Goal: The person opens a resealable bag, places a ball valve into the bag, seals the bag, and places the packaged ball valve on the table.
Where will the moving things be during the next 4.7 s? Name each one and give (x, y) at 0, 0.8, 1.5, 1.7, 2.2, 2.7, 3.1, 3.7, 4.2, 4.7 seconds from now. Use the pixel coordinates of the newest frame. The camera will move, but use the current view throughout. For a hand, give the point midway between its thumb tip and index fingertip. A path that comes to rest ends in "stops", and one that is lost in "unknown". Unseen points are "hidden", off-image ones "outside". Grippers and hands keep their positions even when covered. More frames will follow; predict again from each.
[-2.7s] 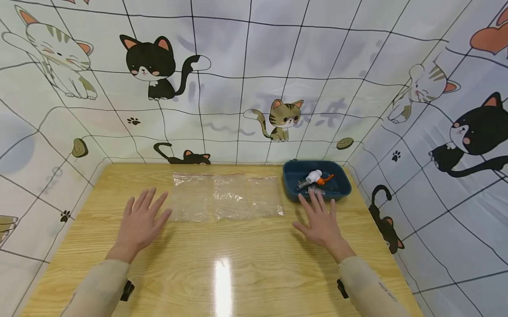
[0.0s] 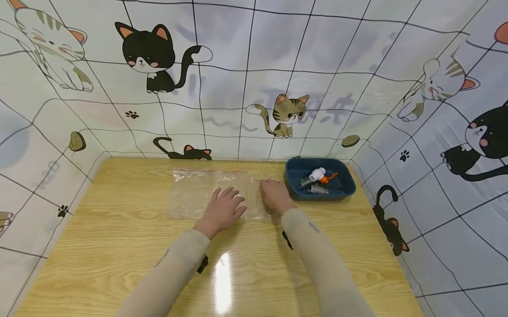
clear resealable plastic bag: (261, 200) (262, 202) (262, 215) (258, 220) (253, 225) (251, 225) (248, 228) (245, 226) (248, 219) (248, 219)
right hand: (265, 189) (266, 190) (268, 196) (265, 195) (260, 202) (256, 197) (254, 199) (254, 203) (255, 200) (251, 202)

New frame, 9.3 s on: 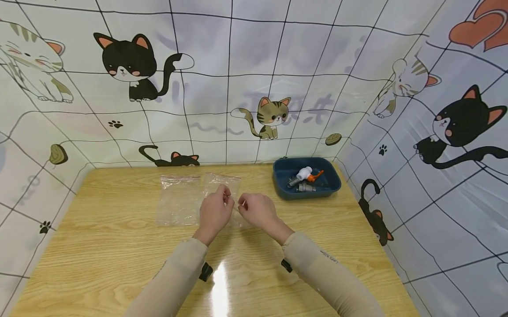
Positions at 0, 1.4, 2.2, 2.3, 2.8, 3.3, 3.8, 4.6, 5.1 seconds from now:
metal ball valve with dark handle: (294, 181) (294, 181) (294, 181) (294, 181) (294, 181) (294, 181) (294, 181) (285, 181) (283, 182)
right hand: (243, 206) (245, 205) (247, 208) (247, 208) (263, 195) (290, 184) (297, 183) (292, 182) (288, 181)

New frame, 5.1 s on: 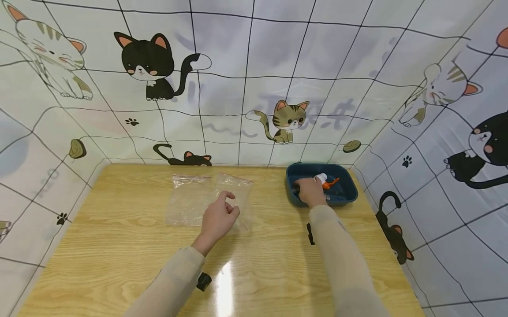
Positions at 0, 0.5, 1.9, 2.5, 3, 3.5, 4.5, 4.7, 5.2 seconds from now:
metal ball valve with dark handle: (297, 188) (297, 188) (301, 172) (283, 181) (266, 195) (252, 208) (251, 215) (251, 216) (249, 218)
left hand: (240, 203) (240, 201) (241, 202) (243, 202) (245, 202) (244, 200) (249, 208) stops
right hand: (301, 187) (302, 189) (303, 173) (285, 178) (269, 193) (255, 207) (252, 223) (254, 221) (252, 213)

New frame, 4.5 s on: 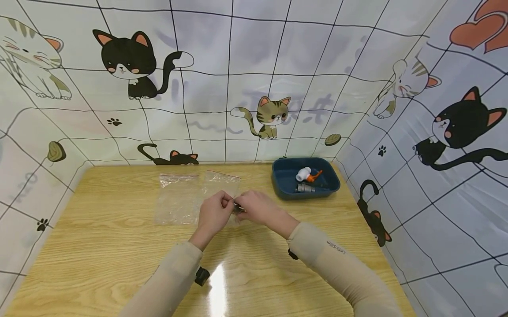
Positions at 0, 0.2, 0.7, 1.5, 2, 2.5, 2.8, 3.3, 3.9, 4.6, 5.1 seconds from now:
metal ball valve with dark handle: (238, 207) (239, 209) (237, 210) (231, 216) (231, 213) (234, 211) (231, 212) (231, 214) (232, 221) stops
left hand: (236, 202) (237, 202) (237, 202) (234, 198) (230, 196) (223, 196) (220, 190) (223, 196) (229, 206) stops
right hand: (241, 217) (242, 215) (240, 207) (240, 211) (240, 208) (241, 206) (242, 206) (248, 204) (253, 197) (235, 204) (232, 206)

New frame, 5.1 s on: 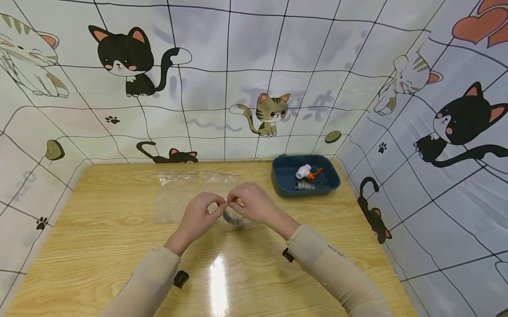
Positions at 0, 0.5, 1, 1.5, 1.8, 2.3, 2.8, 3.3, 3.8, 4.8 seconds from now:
right hand: (231, 204) (232, 205) (234, 204) (236, 204) (236, 203) (238, 203) (238, 204) (240, 203) (241, 203) (247, 200)

